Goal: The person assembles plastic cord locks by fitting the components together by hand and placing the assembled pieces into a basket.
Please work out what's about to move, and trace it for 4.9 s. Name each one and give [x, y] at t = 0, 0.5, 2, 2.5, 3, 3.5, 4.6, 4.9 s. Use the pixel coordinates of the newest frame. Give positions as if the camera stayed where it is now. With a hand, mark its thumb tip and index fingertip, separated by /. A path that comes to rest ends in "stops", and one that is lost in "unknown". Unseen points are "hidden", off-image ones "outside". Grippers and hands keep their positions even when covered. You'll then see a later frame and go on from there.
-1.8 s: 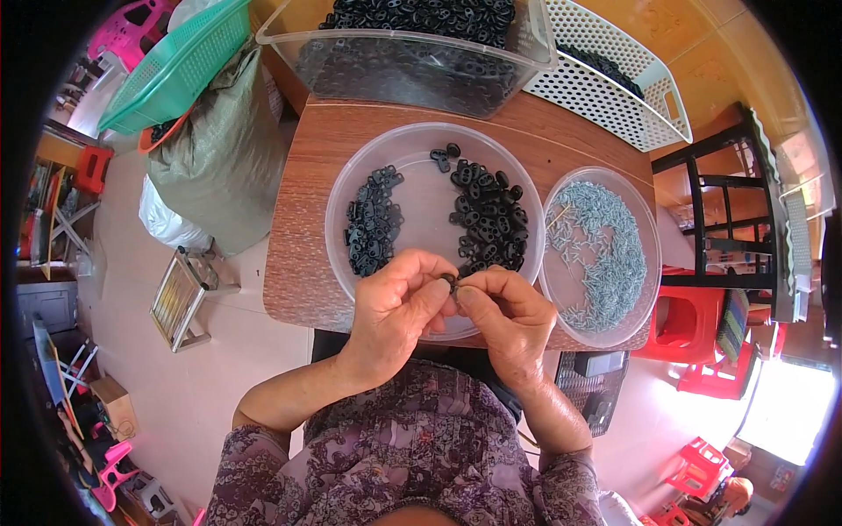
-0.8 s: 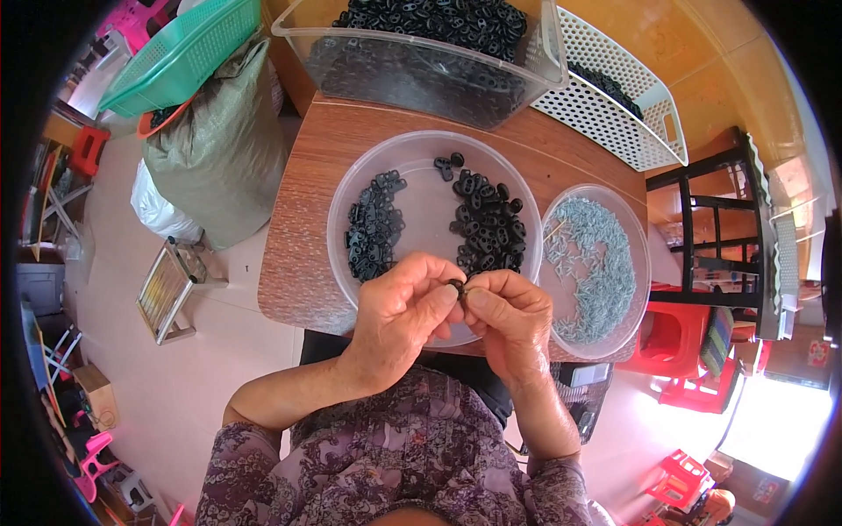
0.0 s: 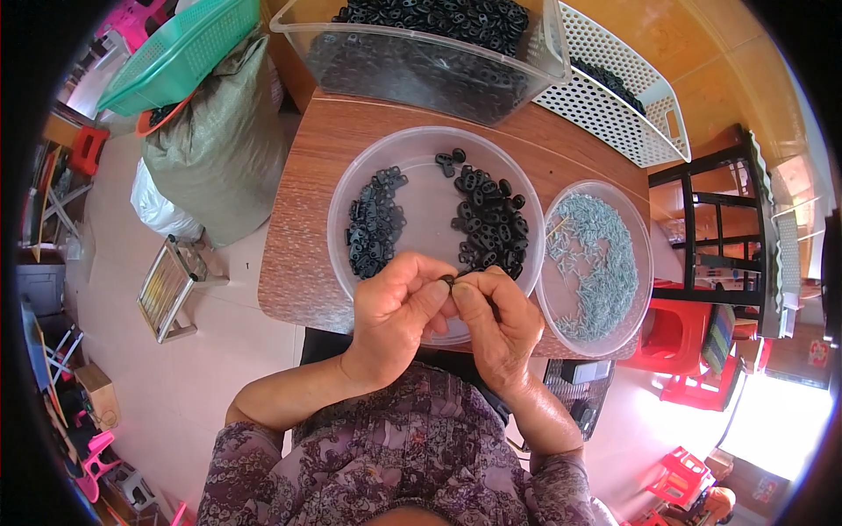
flat black cord lock plunger: [447, 280] [445, 284] [414, 269] [414, 268] [425, 262] [424, 268] [433, 274] [436, 275]
black oval cord lock housing: [459, 155] [459, 155] hidden [425, 173] [457, 252] [451, 262] [444, 270] [447, 271]
left hand: [442, 284]/[451, 277] [441, 290]/[450, 280] [411, 272]/[425, 260] [411, 272]/[423, 257] [422, 268]/[434, 253] [425, 276]/[433, 255] [430, 279]/[437, 253] [437, 283]/[445, 250]
right hand: [464, 290]/[467, 286] [459, 291]/[464, 287] [440, 174]/[436, 163] [440, 181]/[443, 175] [473, 253]/[456, 230] [458, 273]/[451, 246] [451, 286]/[451, 266] [455, 289]/[458, 269]

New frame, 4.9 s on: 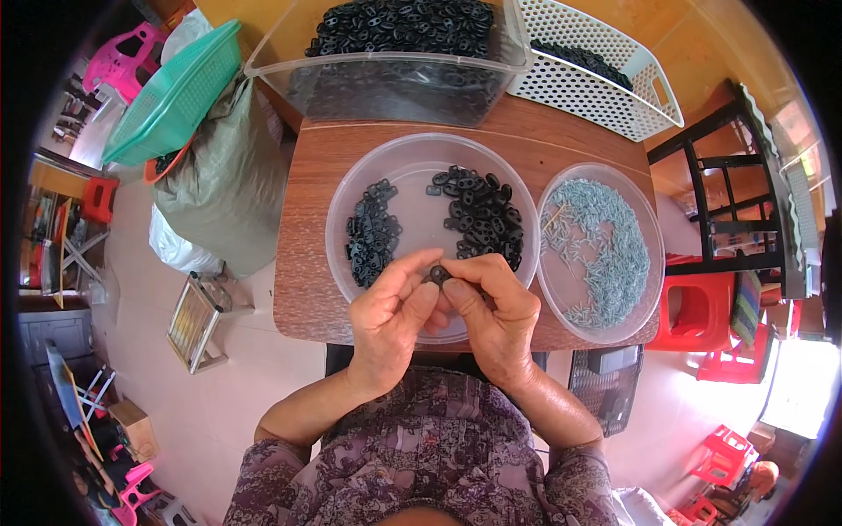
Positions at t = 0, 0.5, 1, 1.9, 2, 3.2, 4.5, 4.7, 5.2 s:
flat black cord lock plunger: [432, 279] [433, 275] [436, 276] [441, 289] [441, 289] [439, 304] hidden hidden hidden
black oval cord lock housing: [438, 274] [437, 272] [440, 274] [445, 288] [445, 288] [441, 304] hidden hidden hidden
left hand: [432, 286]/[437, 254] [438, 281]/[440, 250] [426, 281]/[437, 257] [434, 298]/[435, 269] [435, 298]/[436, 270] [427, 309]/[430, 287] [422, 200]/[423, 186] [426, 209]/[428, 200] [444, 283]/[442, 274]
right hand: [453, 290]/[452, 270] [446, 298]/[448, 267] [443, 297]/[451, 259] [437, 311]/[452, 272] [437, 311]/[453, 272] [438, 308]/[452, 290] [608, 110]/[610, 106] [585, 257]/[588, 248] [565, 265]/[572, 263]

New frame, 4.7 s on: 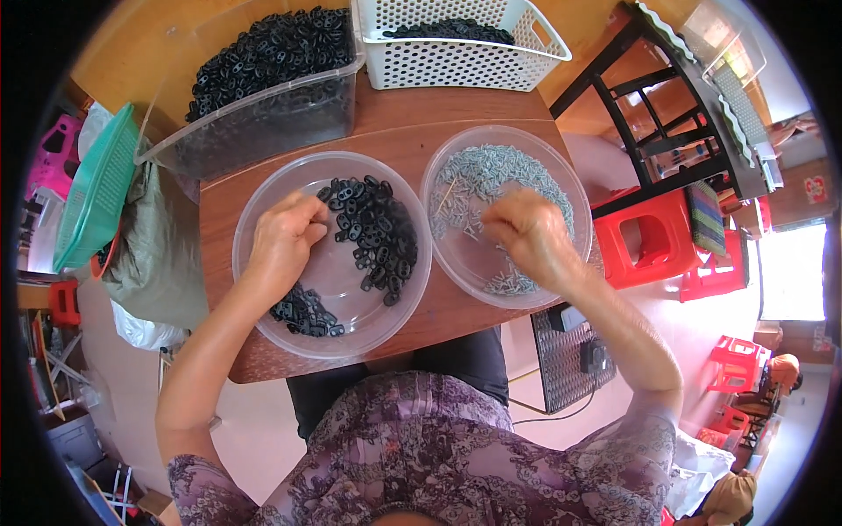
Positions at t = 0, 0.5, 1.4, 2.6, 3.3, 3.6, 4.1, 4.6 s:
flat black cord lock plunger: hidden hidden hidden [344, 292] [328, 302] stops
left hand: [321, 230]/[318, 221] [353, 295]/[349, 287] [344, 291]/[344, 284] [345, 304]/[339, 285] [330, 306]/[328, 282] [329, 308]/[328, 287] stops
right hand: [491, 226]/[492, 216] [479, 238]/[485, 235] [363, 302]/[357, 299] [358, 288]/[357, 284] [350, 296]/[348, 298] stops

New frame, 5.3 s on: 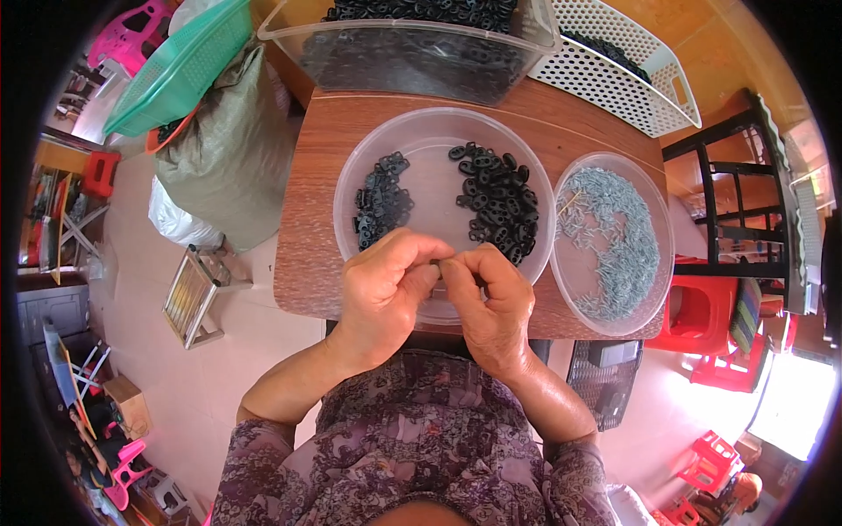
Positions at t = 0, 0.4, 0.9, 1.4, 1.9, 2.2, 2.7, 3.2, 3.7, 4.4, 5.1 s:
flat black cord lock plunger: [435, 264] [438, 259] [442, 260] [430, 253] [412, 240] [425, 230] [443, 259] [447, 267] [447, 276] [446, 267] [441, 256]
black oval cord lock housing: [457, 153] [457, 153] [457, 153] [457, 153] [451, 176] [452, 238] [469, 252] [471, 259] [461, 256] [453, 255] [447, 255]
small metal spring: hidden [450, 258] [444, 256] [439, 255] [419, 243] [433, 233] [451, 260] [453, 261] hidden hidden hidden
left hand: [431, 273]/[443, 255] [435, 263]/[439, 236] [438, 267]/[450, 245] [423, 253]/[435, 246] [409, 243]/[419, 231] [422, 229]/[427, 216] [440, 258]/[445, 247] [440, 269]/[442, 252] [440, 274]/[442, 248] [438, 269]/[438, 243] [436, 260]/[441, 233]
right hand: [448, 267]/[454, 269] [462, 266]/[467, 255] [461, 267]/[461, 259] [478, 159]/[466, 147] [468, 184]/[471, 177] [466, 251]/[471, 232] [462, 269]/[464, 247] [481, 257]/[478, 243] [478, 251]/[470, 243] [469, 257]/[467, 244] [452, 274]/[456, 251]

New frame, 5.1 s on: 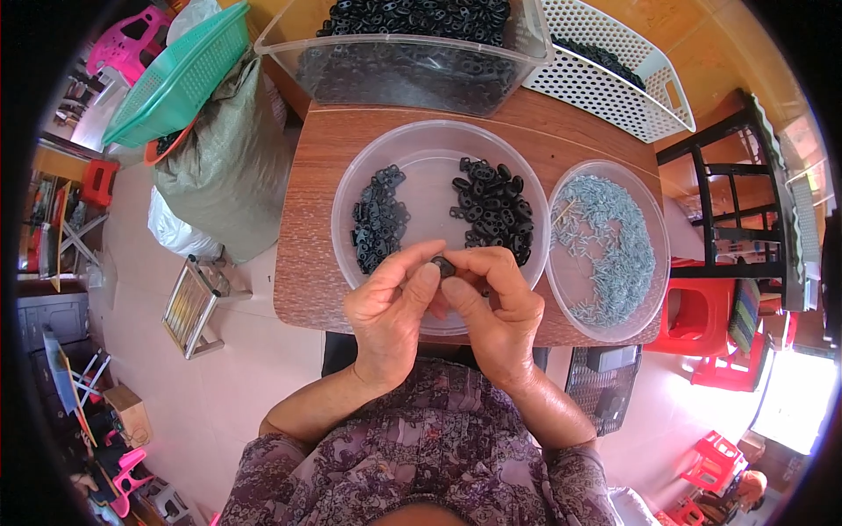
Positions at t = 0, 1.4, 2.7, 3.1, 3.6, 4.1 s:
flat black cord lock plunger: [438, 268] [442, 283] [439, 287] [431, 286] [439, 285] [437, 294]
black oval cord lock housing: [445, 267] [446, 281] [443, 286] [433, 285] [442, 281] [439, 291]
left hand: [434, 272]/[438, 246] [435, 292]/[437, 257] [429, 296]/[431, 264] [416, 298]/[418, 265] [430, 294]/[435, 258] [434, 308]/[427, 271]
right hand: [450, 286]/[453, 264] [445, 296]/[459, 266] [455, 300]/[460, 274] [446, 302]/[448, 276] [439, 306]/[452, 267] [438, 305]/[453, 272]

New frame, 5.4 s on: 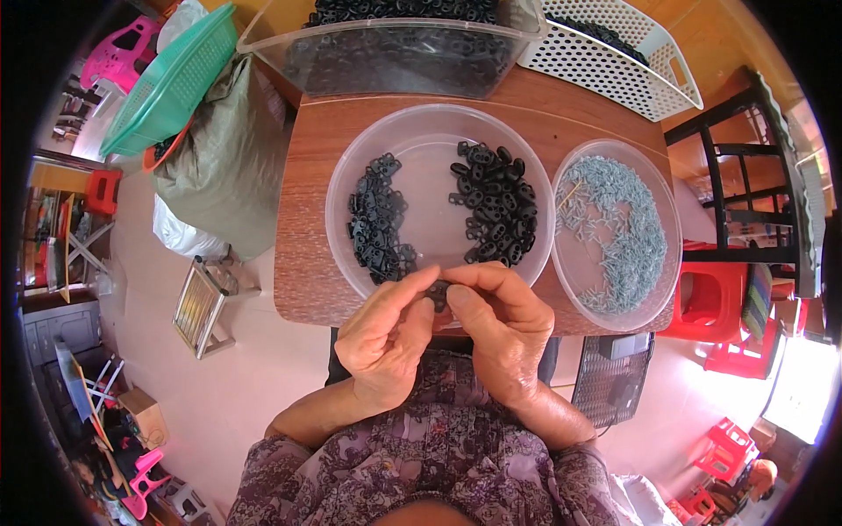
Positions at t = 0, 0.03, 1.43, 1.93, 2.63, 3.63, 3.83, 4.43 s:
flat black cord lock plunger: [437, 293] [437, 293] [433, 296] [431, 299] [429, 299] [438, 294] [482, 277] hidden
black oval cord lock housing: [439, 292] [439, 292] [435, 294] [434, 297] [432, 297] [441, 293] [485, 276] hidden
left hand: [421, 300]/[426, 269] [420, 300]/[425, 269] [424, 313]/[422, 275] [427, 313]/[421, 278] [417, 311]/[417, 275] [428, 303]/[426, 275] [431, 249]/[439, 232] [456, 189]/[480, 181]
right hand: [455, 297]/[452, 278] [454, 296]/[451, 279] [430, 316]/[449, 281] [433, 308]/[449, 281] [423, 319]/[444, 279] [439, 301]/[449, 280] [496, 284]/[505, 265] [632, 57]/[631, 57]

